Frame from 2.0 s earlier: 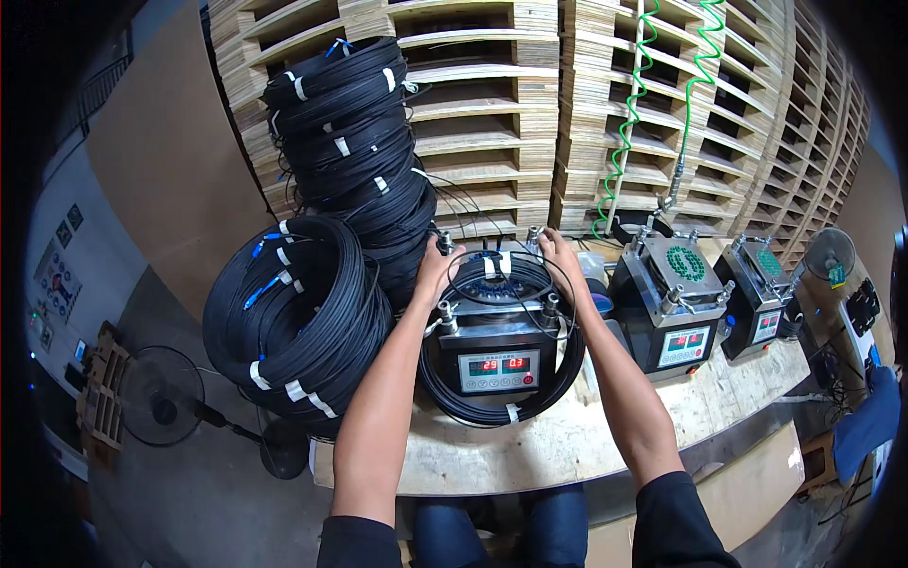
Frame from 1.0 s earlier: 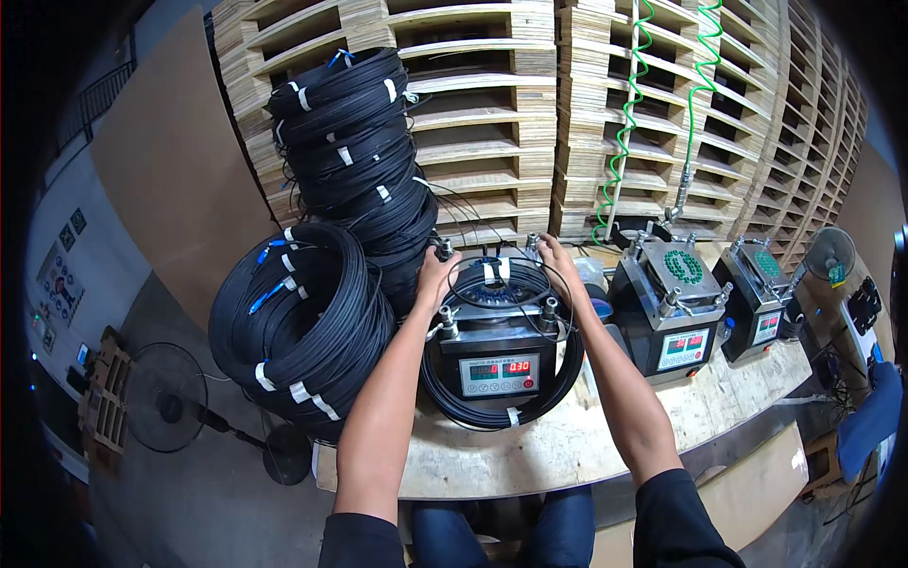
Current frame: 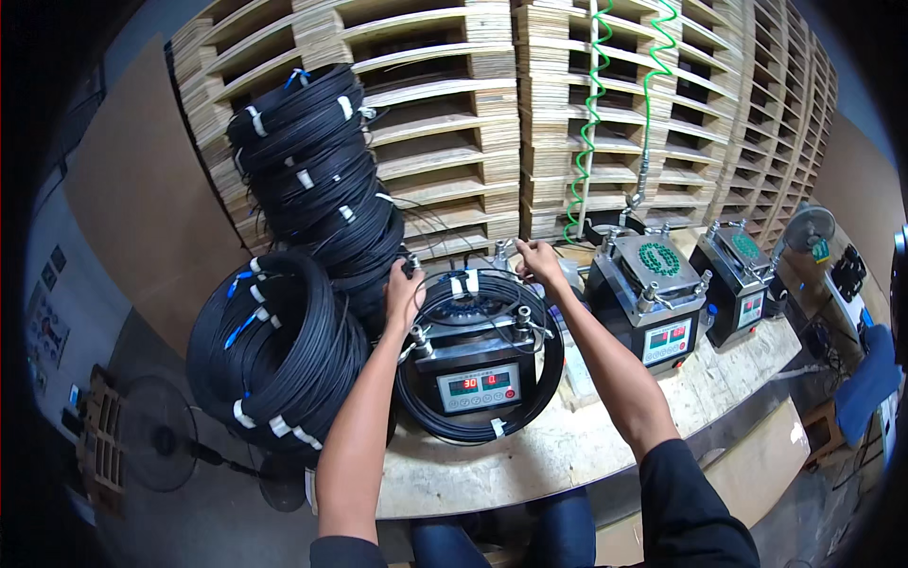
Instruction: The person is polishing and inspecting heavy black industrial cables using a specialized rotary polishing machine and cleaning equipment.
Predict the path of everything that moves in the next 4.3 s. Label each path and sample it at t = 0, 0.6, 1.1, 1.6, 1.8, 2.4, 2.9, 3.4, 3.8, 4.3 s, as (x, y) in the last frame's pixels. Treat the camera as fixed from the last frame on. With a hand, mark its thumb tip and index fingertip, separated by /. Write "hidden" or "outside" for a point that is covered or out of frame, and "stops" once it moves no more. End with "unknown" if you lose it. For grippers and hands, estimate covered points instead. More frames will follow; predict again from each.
left hand: (421, 268)/(403, 260) (419, 272)/(401, 259) (422, 271)/(403, 257) (425, 268)/(402, 256) (427, 270)/(405, 259) (412, 271)/(388, 256) (420, 248)/(420, 257) (422, 233)/(448, 249) (398, 249)/(406, 248) (407, 356)/(401, 347)
right hand: (514, 237)/(516, 253) (509, 239)/(504, 240) (508, 236)/(513, 242) (497, 248)/(505, 229) (496, 246)/(508, 227) (528, 258)/(520, 230) (531, 276)/(521, 262) (542, 274)/(531, 258) stops

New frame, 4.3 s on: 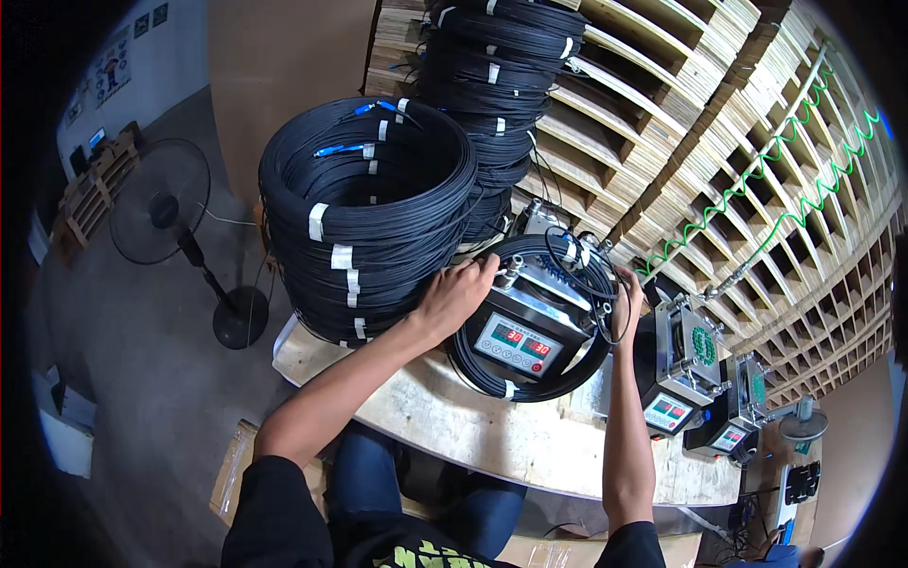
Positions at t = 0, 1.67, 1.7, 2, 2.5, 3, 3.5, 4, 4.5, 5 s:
black cable coil with white tape: (531, 317) (531, 317) (531, 317) (531, 317) (531, 317) (539, 318) (558, 312) (546, 315) (546, 314) (571, 321)
left hand: (487, 276)/(487, 266) (511, 283)/(498, 237) (514, 284)/(501, 238) (514, 287)/(499, 240) (513, 290)/(498, 245) (516, 288)/(501, 243) (585, 226)/(580, 218) (554, 234)/(556, 233) (558, 233)/(549, 230) (535, 234)/(533, 244)
right hand: (621, 286)/(619, 271) (570, 332)/(572, 334) (566, 327)/(568, 328) (621, 336)/(614, 334) (569, 252)/(576, 248) (576, 245)/(575, 244) (600, 257)/(611, 261) (604, 258)/(613, 264) (605, 260)/(615, 263) (622, 306)/(624, 318)

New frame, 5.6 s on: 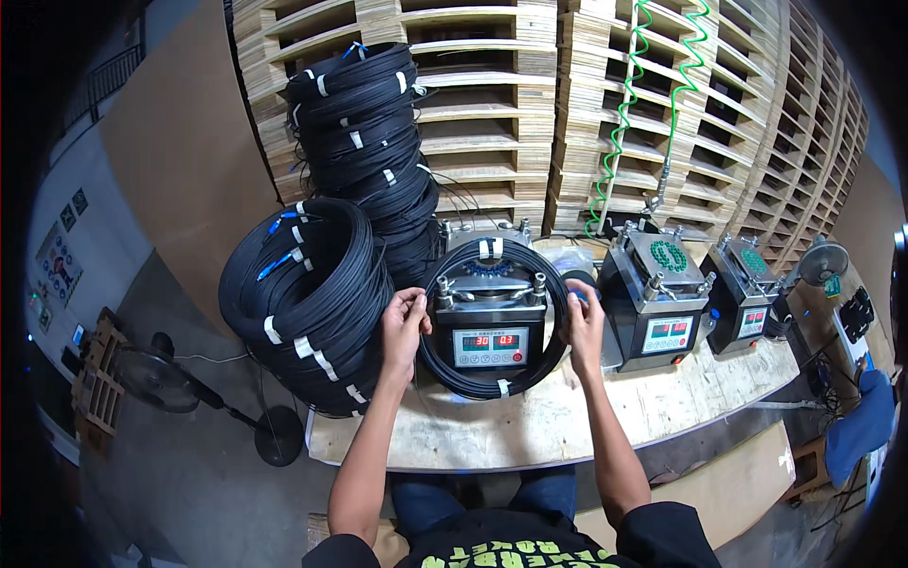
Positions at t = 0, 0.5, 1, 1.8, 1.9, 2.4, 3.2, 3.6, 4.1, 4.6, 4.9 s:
black cable coil with white tape: (494, 318) (489, 318) (489, 318) (492, 364) (485, 405) (483, 458) stops
square metal polishing fixture plate with blue ring: (490, 266) (490, 266) (490, 266) (490, 266) (490, 266) (490, 266) (487, 256) (486, 235) (450, 217) (442, 215) (444, 213)
left hand: (422, 297)/(424, 295) (417, 338)/(409, 317) (427, 344)/(402, 320) (406, 392)/(381, 362) (407, 424)/(384, 394) (425, 468)/(405, 444) (442, 255)/(430, 248) (464, 259)/(445, 236) (436, 254)/(430, 257) (432, 249)/(430, 247) (438, 253)/(402, 227)
right hand: (571, 294)/(565, 287) (564, 319)/(571, 294) (553, 328)/(569, 296) (573, 374)/(588, 328) (568, 408)/(580, 367) (545, 450)/(552, 422) (527, 248)/(531, 259) (520, 213)/(523, 225) (458, 183)/(456, 199) (511, 242)/(516, 240) (515, 252)/(521, 250)

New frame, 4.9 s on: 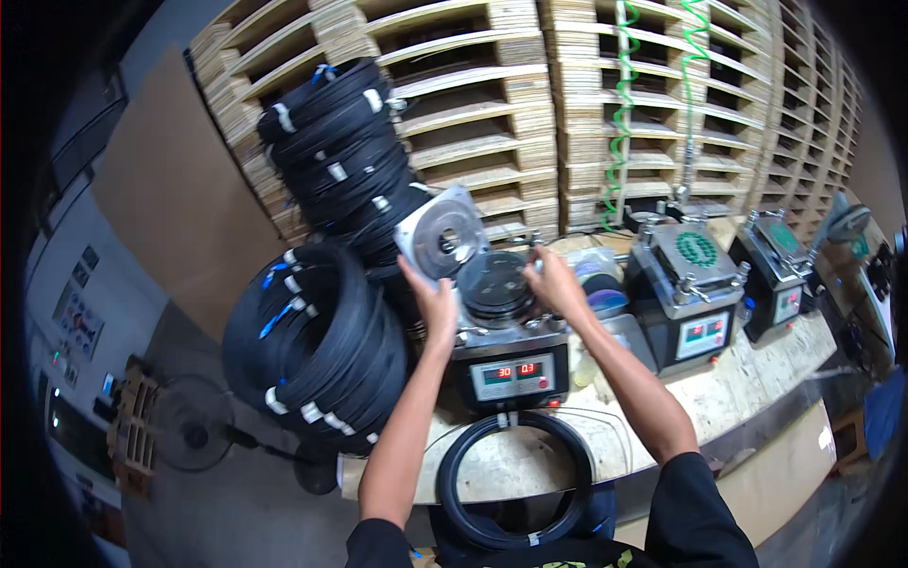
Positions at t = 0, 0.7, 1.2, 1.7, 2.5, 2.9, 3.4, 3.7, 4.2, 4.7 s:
square metal polishing fixture plate with blue ring: (444, 239) (444, 241) (464, 236) (444, 241) stops
metal spray gun on green coiled hose: (682, 190) (682, 190) (697, 186) (578, 247) (543, 277) (522, 281) (525, 263) (481, 252) (510, 232) (596, 259)
left hand: (446, 280)/(404, 258) (430, 293)/(412, 253) (438, 293)/(423, 248) (444, 292)/(418, 250) (448, 290)/(416, 246) (448, 289)/(416, 246) (441, 287)/(404, 249) (444, 287)/(406, 251) (442, 288)/(420, 251) (484, 284)/(489, 261)
right hand: (529, 268)/(536, 264) (677, 186)/(687, 171) (659, 179)/(669, 183) (570, 246)/(565, 218) (530, 280)/(534, 256) (508, 285)/(515, 261) (516, 265)/(520, 242) (473, 252)/(481, 226) (498, 231)/(505, 206) (584, 259)/(586, 230)

